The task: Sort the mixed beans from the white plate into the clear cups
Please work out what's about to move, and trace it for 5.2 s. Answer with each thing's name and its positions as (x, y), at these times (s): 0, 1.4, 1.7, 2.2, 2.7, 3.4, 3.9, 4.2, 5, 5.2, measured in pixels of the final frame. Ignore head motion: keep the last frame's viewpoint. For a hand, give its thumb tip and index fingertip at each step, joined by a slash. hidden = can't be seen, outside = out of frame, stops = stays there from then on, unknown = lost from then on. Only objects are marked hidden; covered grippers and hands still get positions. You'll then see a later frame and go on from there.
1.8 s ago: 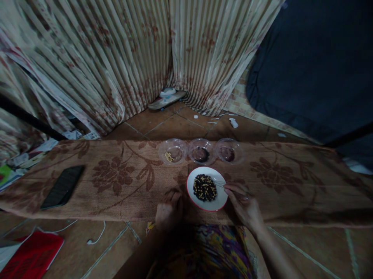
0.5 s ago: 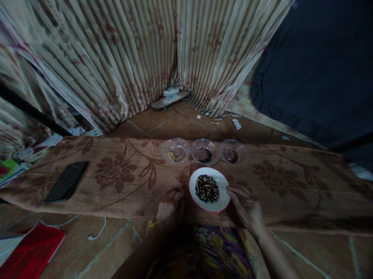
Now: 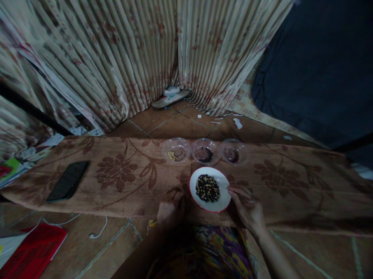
metal tweezers: (234, 192) (237, 190) (233, 190) (231, 190) (235, 189) (213, 163) (226, 181) (231, 189) (232, 190) (234, 182)
right hand: (230, 192)/(226, 191) (233, 190)/(230, 188) (229, 190)/(226, 189) (227, 190)/(224, 189) (231, 189)/(228, 188) (208, 160)/(204, 160) unknown

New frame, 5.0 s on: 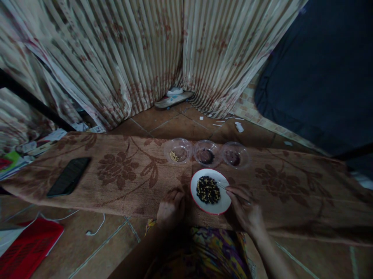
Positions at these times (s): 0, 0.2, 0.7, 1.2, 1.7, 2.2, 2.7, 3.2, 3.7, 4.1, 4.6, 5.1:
metal tweezers: (233, 193) (235, 185) (241, 179) (237, 197) (237, 197) (245, 189) (255, 180) (237, 197) (236, 197) (236, 197) (254, 189) (254, 175)
right hand: (229, 193)/(225, 191) (229, 182)/(226, 180) (235, 176)/(232, 175) (234, 196)/(229, 194) (233, 196)/(228, 195) unknown

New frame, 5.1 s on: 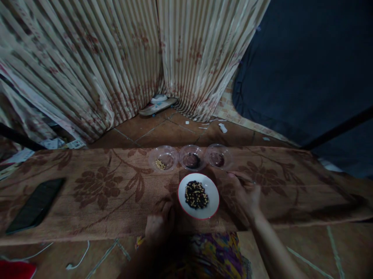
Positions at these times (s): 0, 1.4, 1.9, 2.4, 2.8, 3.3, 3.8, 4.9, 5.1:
metal tweezers: (235, 175) (218, 199) (243, 177) (222, 194) (212, 204) (217, 198) (217, 199) (229, 199) (225, 201)
right hand: (231, 175)/(228, 175) (215, 199)/(212, 198) (235, 177)/(231, 176) (218, 194)/(215, 192) (210, 204)/(205, 203) (213, 197)/(210, 197) (213, 198)/(210, 198) (225, 198)/(222, 197) (222, 202)/(217, 200)

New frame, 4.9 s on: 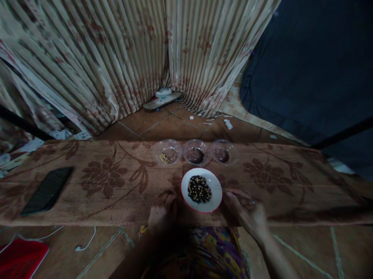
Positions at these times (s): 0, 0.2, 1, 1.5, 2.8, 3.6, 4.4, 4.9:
metal tweezers: (233, 195) (229, 196) (225, 196) (225, 196) (224, 196) (235, 192) (224, 200) (221, 204)
right hand: (229, 193)/(225, 192) (225, 196)/(221, 194) (223, 196)/(218, 195) (222, 197)/(219, 196) (222, 196)/(218, 196) (229, 192)/(226, 189) (221, 201)/(216, 199) (216, 204)/(212, 202)

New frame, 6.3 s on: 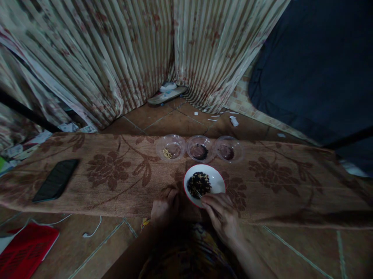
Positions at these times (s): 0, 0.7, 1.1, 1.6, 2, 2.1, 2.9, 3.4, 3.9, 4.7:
metal tweezers: (209, 205) (227, 198) (226, 197) (227, 195) (227, 195) (227, 195) (226, 196) (247, 188) (254, 170) (228, 191)
right hand: (207, 205)/(201, 201) (223, 197)/(220, 194) (223, 196)/(220, 194) (224, 195)/(221, 194) (223, 195)/(220, 194) (223, 195)/(220, 194) (222, 196)/(218, 194) (239, 184)/(235, 183) (249, 168)/(245, 168) (224, 190)/(220, 190)

